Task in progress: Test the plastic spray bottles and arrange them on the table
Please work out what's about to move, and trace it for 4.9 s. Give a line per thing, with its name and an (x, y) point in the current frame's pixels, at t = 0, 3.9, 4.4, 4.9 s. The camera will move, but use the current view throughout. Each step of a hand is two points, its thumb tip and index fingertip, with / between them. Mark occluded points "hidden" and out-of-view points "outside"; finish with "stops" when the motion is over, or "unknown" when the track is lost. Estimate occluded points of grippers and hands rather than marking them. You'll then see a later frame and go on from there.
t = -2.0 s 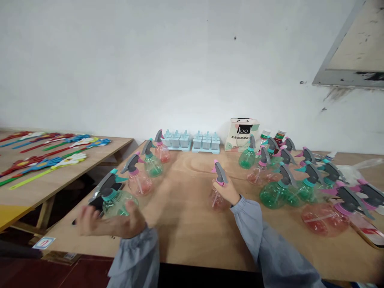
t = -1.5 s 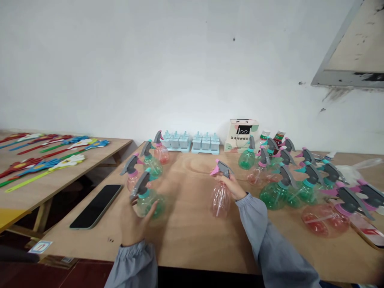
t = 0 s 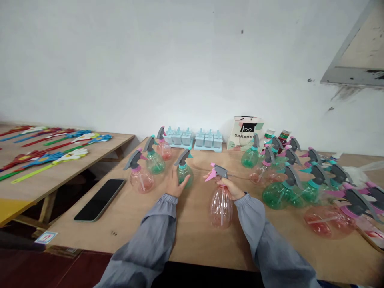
pink spray bottle: (221, 202) (299, 220) stops
green spray bottle: (184, 170) (211, 189) (215, 194) (216, 191)
pink spray bottle: (140, 176) (140, 176) (167, 175) (174, 174)
left hand: (188, 175)/(179, 163) (147, 170)/(121, 168) (175, 176)/(165, 169) (183, 178)/(171, 170)
right hand: (216, 182)/(209, 178) (208, 173)/(204, 168) (211, 178)/(202, 172) (214, 173)/(207, 173)

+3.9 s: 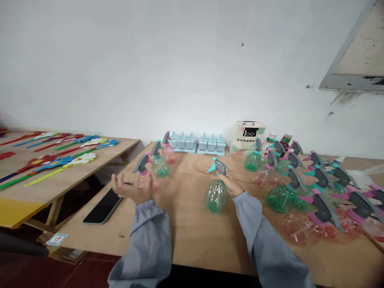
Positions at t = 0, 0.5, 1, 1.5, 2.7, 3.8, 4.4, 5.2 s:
green spray bottle: (217, 192) (220, 197) (221, 193) (221, 194) (220, 193) (235, 163) (236, 156) (236, 156)
pink spray bottle: (147, 178) (173, 178) (180, 178) (180, 178) (180, 178) (180, 178) (181, 180) (212, 187)
left hand: (155, 173)/(131, 171) (181, 179)/(171, 172) (188, 181)/(177, 173) (188, 181)/(177, 173) (188, 181)/(177, 173) (188, 181)/(178, 173) (189, 183)/(179, 174) (201, 191)/(193, 175)
right hand: (213, 176)/(209, 171) (216, 181)/(207, 175) (219, 177)/(212, 176) (218, 179)/(212, 176) (219, 173)/(213, 171) (226, 168)/(241, 163) (228, 162)/(243, 160) (203, 178)/(205, 169)

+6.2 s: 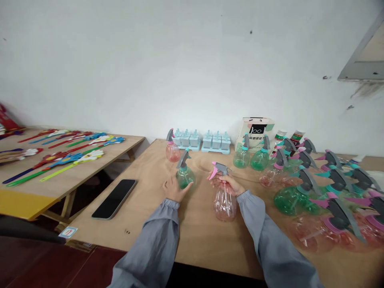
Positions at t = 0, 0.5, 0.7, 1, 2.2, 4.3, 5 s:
pink spray bottle: (224, 198) (225, 196) (225, 194) (224, 194) (222, 187) (249, 171) (249, 171)
green spray bottle: (184, 174) (184, 173) (184, 173) (184, 173) (184, 172) (185, 173) (212, 188)
left hand: (189, 181)/(177, 171) (189, 182)/(177, 170) (190, 182)/(177, 170) (190, 182)/(177, 170) (190, 182)/(177, 170) (190, 182)/(178, 170) (196, 183)/(193, 174)
right hand: (218, 178)/(212, 175) (220, 176)/(217, 175) (221, 175)/(219, 174) (220, 175)/(219, 175) (223, 169)/(222, 168) (244, 167)/(271, 151) (206, 182)/(209, 166)

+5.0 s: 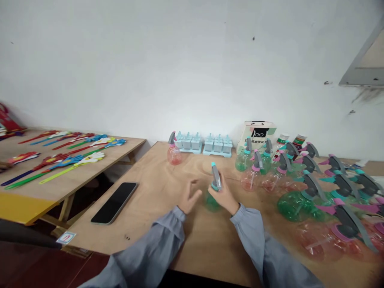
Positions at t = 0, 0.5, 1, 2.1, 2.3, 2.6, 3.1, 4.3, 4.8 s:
green spray bottle: (215, 193) (220, 194) (225, 202) (224, 204) (223, 204) (224, 205) (222, 202) (237, 206) (262, 195)
pink spray bottle: (174, 152) (174, 151) (177, 184) stops
left hand: (198, 187)/(195, 177) (181, 151)/(174, 148) (184, 185)/(177, 174) (180, 186)/(173, 174) stops
right hand: (209, 186)/(212, 170) (216, 182)/(211, 173) (220, 182)/(213, 177) (220, 184)/(213, 181) (219, 184)/(212, 180) (219, 183)/(214, 183) (221, 179)/(218, 177) (236, 184)/(234, 181) (261, 179)/(264, 172)

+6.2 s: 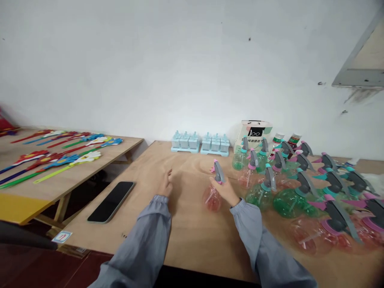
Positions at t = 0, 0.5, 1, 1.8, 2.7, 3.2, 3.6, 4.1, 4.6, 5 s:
pink spray bottle: (215, 193) (219, 206) (222, 221) (223, 220) (217, 214) (214, 211) (216, 206) (207, 197) (206, 212) (199, 205)
left hand: (172, 183)/(173, 170) (165, 185)/(166, 183) (167, 184)/(167, 183) (167, 184)/(169, 184) (204, 211)/(213, 203) (203, 219)/(210, 202) (211, 221)/(210, 198) (206, 208)/(205, 180) (213, 190)/(218, 183) (197, 184)/(200, 181)
right hand: (210, 178)/(210, 175) (224, 182)/(223, 182) (223, 197)/(218, 190) (225, 194)/(223, 192) (221, 192)/(218, 187) (217, 188)/(217, 189) (218, 184)/(218, 184) (207, 193)/(215, 173) (201, 219)/(207, 196) (280, 204)/(288, 201)

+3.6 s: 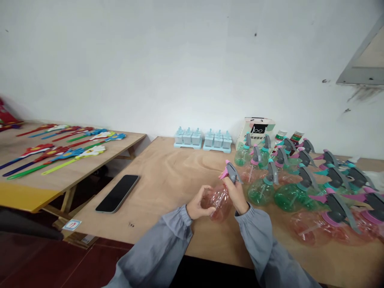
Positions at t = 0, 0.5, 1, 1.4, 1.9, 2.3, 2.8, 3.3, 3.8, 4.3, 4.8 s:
pink spray bottle: (220, 198) (211, 189) (210, 203) (203, 198) (202, 203) (206, 208) (208, 206) (205, 202) stops
left hand: (215, 211)/(214, 191) (211, 200)/(209, 173) (217, 183)/(222, 177) (201, 178)/(205, 174) (205, 181)/(213, 175) (213, 177)/(218, 173) (214, 187)/(216, 183) (209, 185)/(212, 178) stops
right hand: (222, 177)/(222, 177) (212, 185)/(219, 167) (206, 209)/(211, 189) (282, 196)/(291, 193) (279, 198)/(287, 199) (212, 223)/(209, 200) (216, 220)/(211, 199) (275, 204)/(292, 203) (273, 189)/(292, 179) (261, 186)/(277, 175) (258, 188)/(271, 178)

